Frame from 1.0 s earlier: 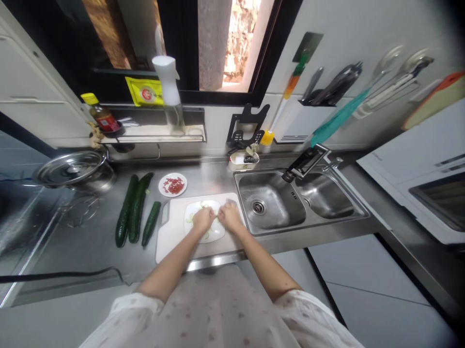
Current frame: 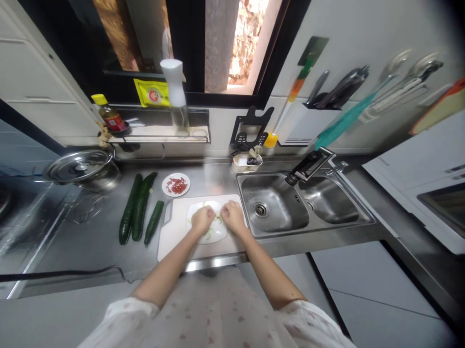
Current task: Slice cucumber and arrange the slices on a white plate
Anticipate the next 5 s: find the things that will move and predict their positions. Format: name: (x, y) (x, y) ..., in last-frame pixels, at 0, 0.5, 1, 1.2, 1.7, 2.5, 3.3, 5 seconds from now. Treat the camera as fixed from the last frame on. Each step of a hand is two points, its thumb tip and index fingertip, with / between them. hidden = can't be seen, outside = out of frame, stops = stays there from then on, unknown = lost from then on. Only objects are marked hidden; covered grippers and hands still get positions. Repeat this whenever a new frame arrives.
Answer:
left hand: (213, 214)/(212, 214) (181, 197)/(180, 197) (167, 188)/(167, 186) (170, 188)/(167, 186) (167, 186)/(166, 186) (175, 188)/(176, 188) (176, 190)/(177, 187) unknown
right hand: (224, 210)/(223, 211) (221, 214)/(220, 217) (221, 214)/(219, 217) (221, 217)/(218, 219) (222, 219)/(219, 221) (220, 220)/(217, 224) (221, 220)/(219, 224) (213, 214)/(211, 217)

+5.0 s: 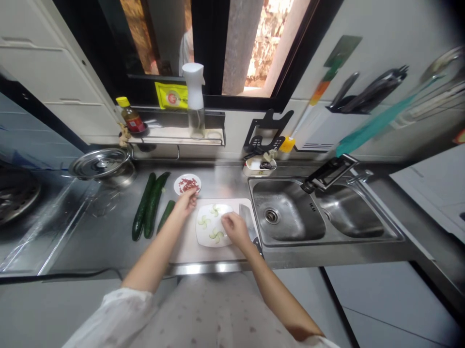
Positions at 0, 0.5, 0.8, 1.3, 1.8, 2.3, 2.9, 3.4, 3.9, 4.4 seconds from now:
right hand: (224, 219)/(222, 221) (214, 205)/(212, 206) (215, 209)/(213, 211) (217, 226)/(216, 229) (219, 233)/(218, 236) (218, 233)/(218, 235) (219, 233)/(219, 234) (220, 232)/(221, 233) (219, 233)/(220, 234) (222, 228)/(222, 232)

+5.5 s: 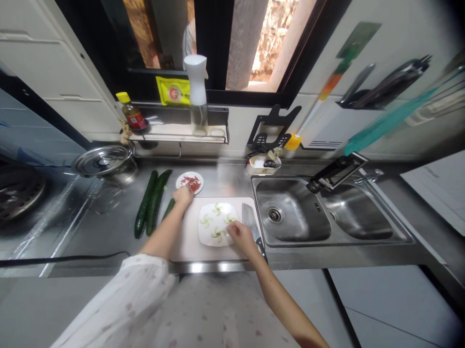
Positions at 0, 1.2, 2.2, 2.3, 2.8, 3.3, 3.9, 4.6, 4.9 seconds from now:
left hand: (194, 189)/(190, 190) (200, 195)/(201, 195) (208, 211)/(210, 212) (207, 211)/(209, 213) (204, 214)/(205, 215) (200, 218)/(200, 217) (204, 218)/(202, 218) stops
right hand: (229, 227)/(230, 232) (217, 214)/(216, 216) (214, 212)/(212, 214) (214, 213)/(212, 215) (211, 215)/(210, 217) (209, 217)/(209, 220) stops

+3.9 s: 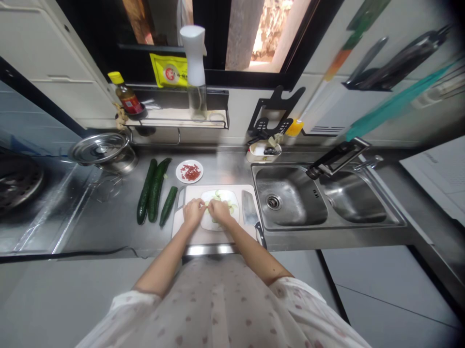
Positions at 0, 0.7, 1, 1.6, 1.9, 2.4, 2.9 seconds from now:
left hand: (205, 205)/(203, 204) (204, 205)/(203, 203) (205, 205)/(204, 203) (200, 204)/(201, 202) (194, 208)/(194, 204) (198, 218)/(197, 212) (201, 218)/(200, 213)
right hand: (210, 204)/(211, 206) (212, 204)/(212, 204) (209, 204)/(210, 205) (217, 202)/(217, 202) (239, 205)/(236, 205) (239, 220)/(239, 216) (239, 219)/(238, 217)

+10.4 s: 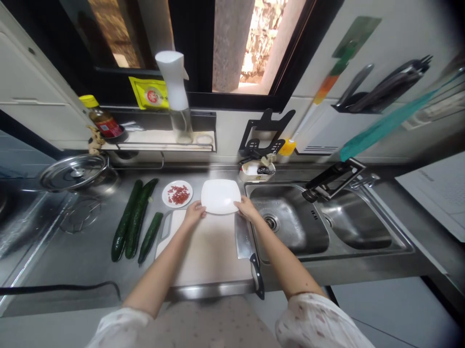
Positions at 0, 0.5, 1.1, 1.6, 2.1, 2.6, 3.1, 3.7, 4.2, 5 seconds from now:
short cut cucumber: (150, 238) (150, 238) (150, 238) (150, 238) (151, 228) (151, 229) (186, 247) stops
black-handled cleaver: (246, 246) (246, 246) (246, 246) (246, 246) (246, 246) (245, 242) (244, 242) (244, 242) (215, 242) (211, 243)
left hand: (208, 205)/(205, 203) (202, 205)/(202, 202) (200, 206)/(201, 203) (197, 213)/(195, 206) (157, 225)/(151, 215) (158, 226)/(154, 217) (192, 250)/(195, 237) (197, 250)/(199, 240) (199, 250)/(205, 241) (199, 251)/(206, 241)

